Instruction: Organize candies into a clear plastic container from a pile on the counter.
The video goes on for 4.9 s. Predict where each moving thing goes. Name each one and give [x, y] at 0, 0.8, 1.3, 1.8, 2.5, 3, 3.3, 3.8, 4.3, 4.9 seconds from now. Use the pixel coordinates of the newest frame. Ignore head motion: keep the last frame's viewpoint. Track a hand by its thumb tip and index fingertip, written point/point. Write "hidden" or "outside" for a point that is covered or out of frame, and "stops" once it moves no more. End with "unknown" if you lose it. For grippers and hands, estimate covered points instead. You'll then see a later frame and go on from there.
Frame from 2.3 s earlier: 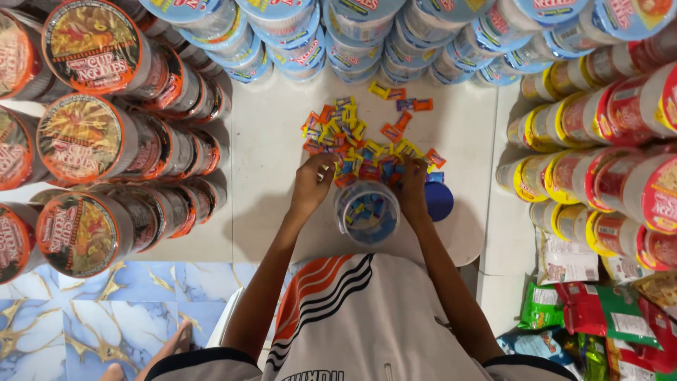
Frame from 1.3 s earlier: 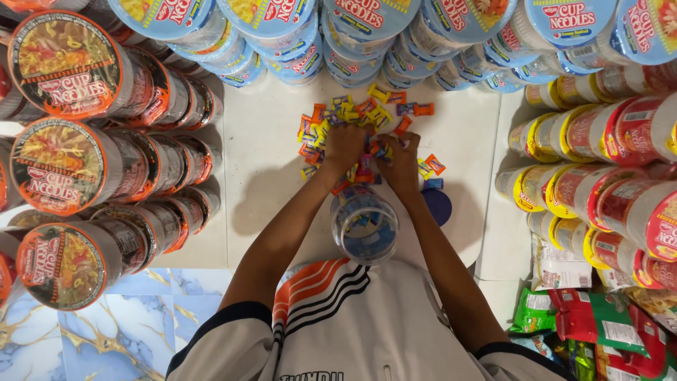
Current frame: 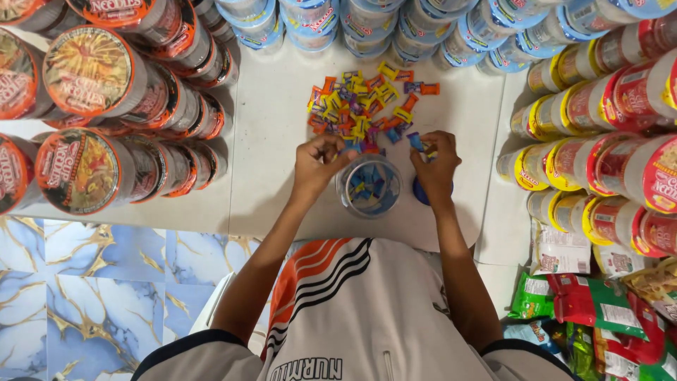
blue wrapped candy: [416, 142] [392, 202] hidden hidden hidden hidden hidden hidden hidden hidden
blue wrapped candy: [436, 164] [436, 164] [436, 164] [427, 160] [415, 153] [415, 152] [415, 153] [435, 155] hidden hidden
blue candy with pink ends: [392, 135] [392, 135] [392, 135] [392, 135] [393, 134] [349, 133] [367, 168] hidden hidden hidden
left hand: [353, 153]/[343, 152] [336, 168]/[339, 168] [343, 131]/[345, 132] [379, 118]/[386, 108] [389, 127]/[398, 117] [355, 137]/[350, 118] [366, 175]/[360, 157] [368, 195]/[362, 182] [347, 165]/[346, 161] [361, 138]/[368, 123]
right hand: [411, 151]/[421, 140] [391, 209]/[404, 192] [440, 157]/[462, 126] [400, 126]/[417, 93] [421, 156]/[416, 133] [409, 156]/[426, 129] [411, 158]/[425, 136] [426, 172]/[453, 143] [420, 171]/[435, 150] [399, 129]/[396, 116]

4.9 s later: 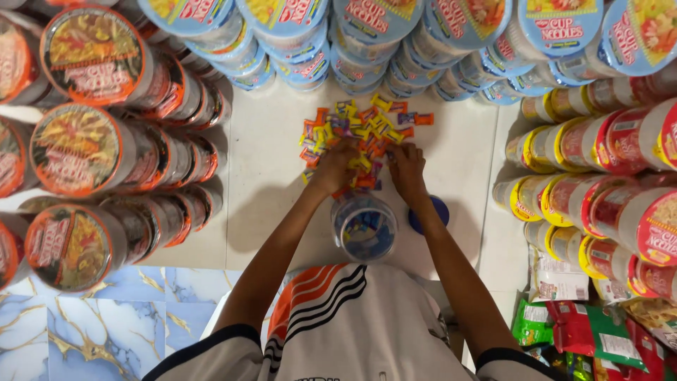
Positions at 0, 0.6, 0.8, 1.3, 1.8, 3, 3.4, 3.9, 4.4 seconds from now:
blue candy with yellow ends: hidden hidden [337, 173] [333, 185] [371, 263] hidden hidden hidden hidden
blue wrapped candy: hidden [398, 169] [402, 171] [433, 191] [438, 236] hidden hidden hidden hidden
blue and purple candy: [406, 119] [406, 119] [406, 119] [406, 119] [406, 119] [406, 119] [406, 119] [406, 119] [404, 133]
left hand: [354, 173]/[360, 158] [346, 185]/[332, 177] [340, 182]/[332, 172] [322, 194]/[325, 181] [369, 268]/[365, 249] [328, 205]/[333, 200] [339, 185]/[347, 182] [360, 162]/[356, 150] [356, 159]/[354, 153]
right hand: [391, 162]/[388, 151] [386, 173]/[400, 164] [391, 174]/[401, 170] [436, 195]/[425, 183] [426, 239]/[440, 229] [398, 202]/[396, 181] [367, 184]/[371, 163] [393, 142]/[395, 127] [404, 140]/[401, 127]

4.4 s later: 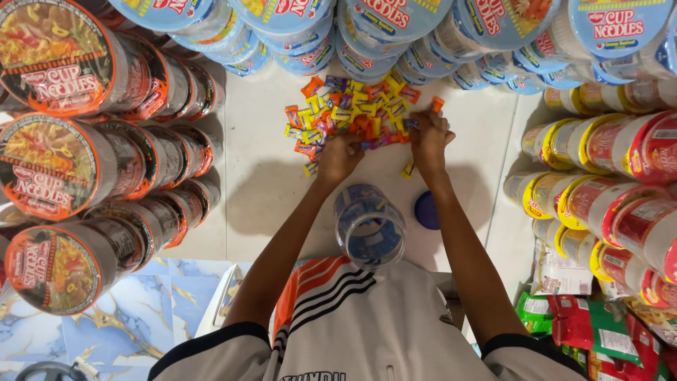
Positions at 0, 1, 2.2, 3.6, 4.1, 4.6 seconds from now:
blue wrapped candy: [365, 145] [346, 243] hidden hidden hidden hidden
blue and purple candy: [411, 124] [450, 192] [398, 263] hidden hidden hidden
blue candy with yellow ends: hidden hidden hidden [362, 145] [361, 155] [415, 223]
left hand: [361, 152]/[359, 146] [354, 249]/[352, 237] [354, 241]/[356, 225] [337, 105]/[334, 88] [375, 252]/[371, 235] [352, 262]/[349, 256]
right hand: [412, 134]/[410, 119] [448, 206]/[443, 190] [395, 278]/[403, 258] [368, 156]/[370, 140] [365, 165]/[370, 152] [415, 231]/[424, 220]

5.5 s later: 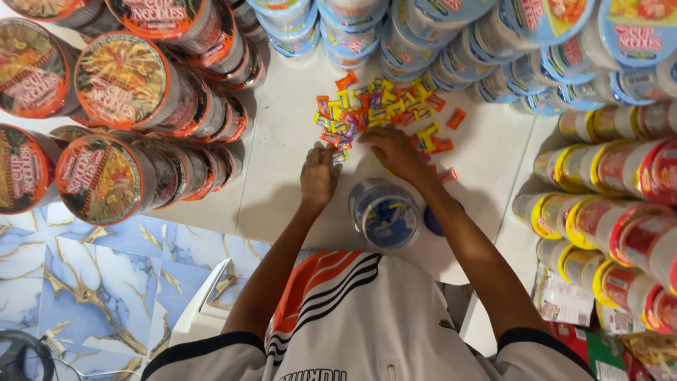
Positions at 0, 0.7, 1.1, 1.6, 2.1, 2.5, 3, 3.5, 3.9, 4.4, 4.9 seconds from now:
blue candy with yellow ends: [338, 158] [344, 158] [369, 191] hidden hidden hidden hidden hidden hidden hidden hidden
blue candy with pink ends: hidden [405, 143] [446, 172] [449, 238] hidden hidden hidden hidden hidden hidden hidden
blue candy with yellow ends: hidden hidden hidden hidden hidden hidden [319, 123] [339, 146] [390, 218] [406, 278] hidden
blue and purple candy: hidden [374, 105] [374, 105] [374, 105] [374, 105] [374, 105] [387, 124] [402, 144] [439, 179] [466, 236] [459, 261]
left hand: [339, 168]/[333, 147] [347, 164]/[338, 155] [380, 200]/[370, 186] [373, 244]/[373, 234] [350, 205]/[351, 197] [324, 140]/[323, 130] [315, 132]/[314, 116] [335, 150]/[341, 143] [379, 218]/[384, 207] [396, 275]/[400, 270] [373, 259]/[378, 254]
right hand: [373, 149]/[362, 138] [409, 142]/[400, 134] [440, 181]/[444, 165] [440, 244]/[456, 231] [406, 248]/[417, 233] [399, 143]/[401, 129] [372, 122]/[365, 106] [398, 147]/[402, 133] [443, 200]/[452, 184] [483, 264]/[471, 249] [474, 299]/[474, 279]

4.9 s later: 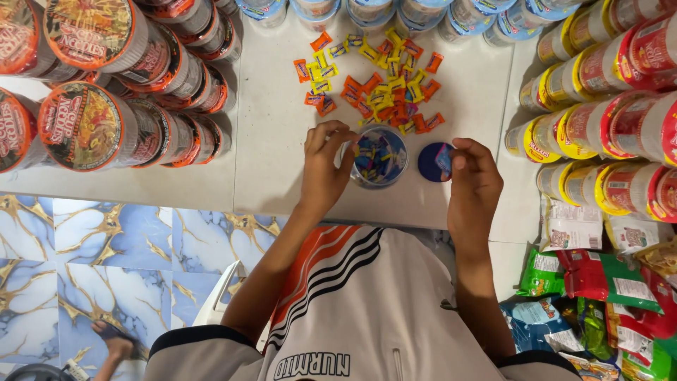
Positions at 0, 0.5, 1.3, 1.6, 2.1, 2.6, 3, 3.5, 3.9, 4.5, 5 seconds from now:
blue candy with yellow ends: [338, 50] [338, 50] [334, 62] [333, 67] [336, 79] [336, 90] [366, 144] hidden hidden hidden hidden
blue candy with yellow ends: [355, 41] [355, 41] hidden hidden [370, 83] [407, 100] [432, 128] [428, 160] hidden hidden hidden
left hand: [353, 147]/[356, 138] [342, 118]/[344, 109] [326, 53]/[326, 34] [329, 54]/[330, 45] [324, 63]/[327, 56] [336, 80]/[335, 64] [366, 145]/[363, 122] [363, 147]/[366, 130] [349, 118]/[350, 103] [345, 102]/[349, 92] [363, 78]/[373, 63]
right hand: [455, 158]/[453, 142] [425, 128]/[436, 101] [351, 61]/[340, 31] [348, 60]/[345, 41] [371, 65]/[368, 58] [394, 92]/[398, 74] [423, 126]/[432, 109] [420, 164]/[429, 143] [407, 144]/[416, 113] [394, 99]/[403, 69] [394, 85]/[389, 70]

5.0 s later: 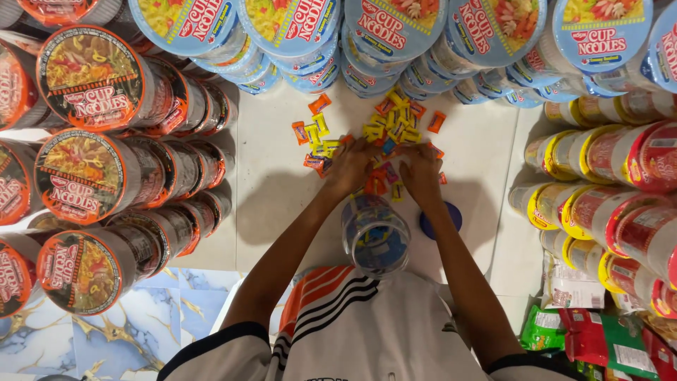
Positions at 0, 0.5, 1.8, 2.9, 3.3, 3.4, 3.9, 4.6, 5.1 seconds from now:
blue and purple candy: hidden hidden hidden [339, 165] [331, 163] [330, 164] [327, 170] [374, 310] hidden
yellow wrapped candy: hidden hidden hidden hidden hidden hidden hidden [432, 239] [435, 303]
left hand: [370, 165]/[380, 150] [347, 148]/[351, 132] [347, 218]/[348, 213] [341, 171]/[345, 149] [336, 172]/[330, 151] [334, 171]/[325, 153] [323, 175]/[325, 170] [382, 309]/[385, 302] [368, 304]/[374, 298]
right hand: [402, 166]/[397, 153] [396, 162]/[399, 150] [415, 227]/[412, 213] [396, 171]/[397, 150] [399, 165]/[398, 149] [393, 164]/[389, 151] [355, 175]/[354, 160] [437, 248]/[441, 235] [439, 315]/[444, 301]

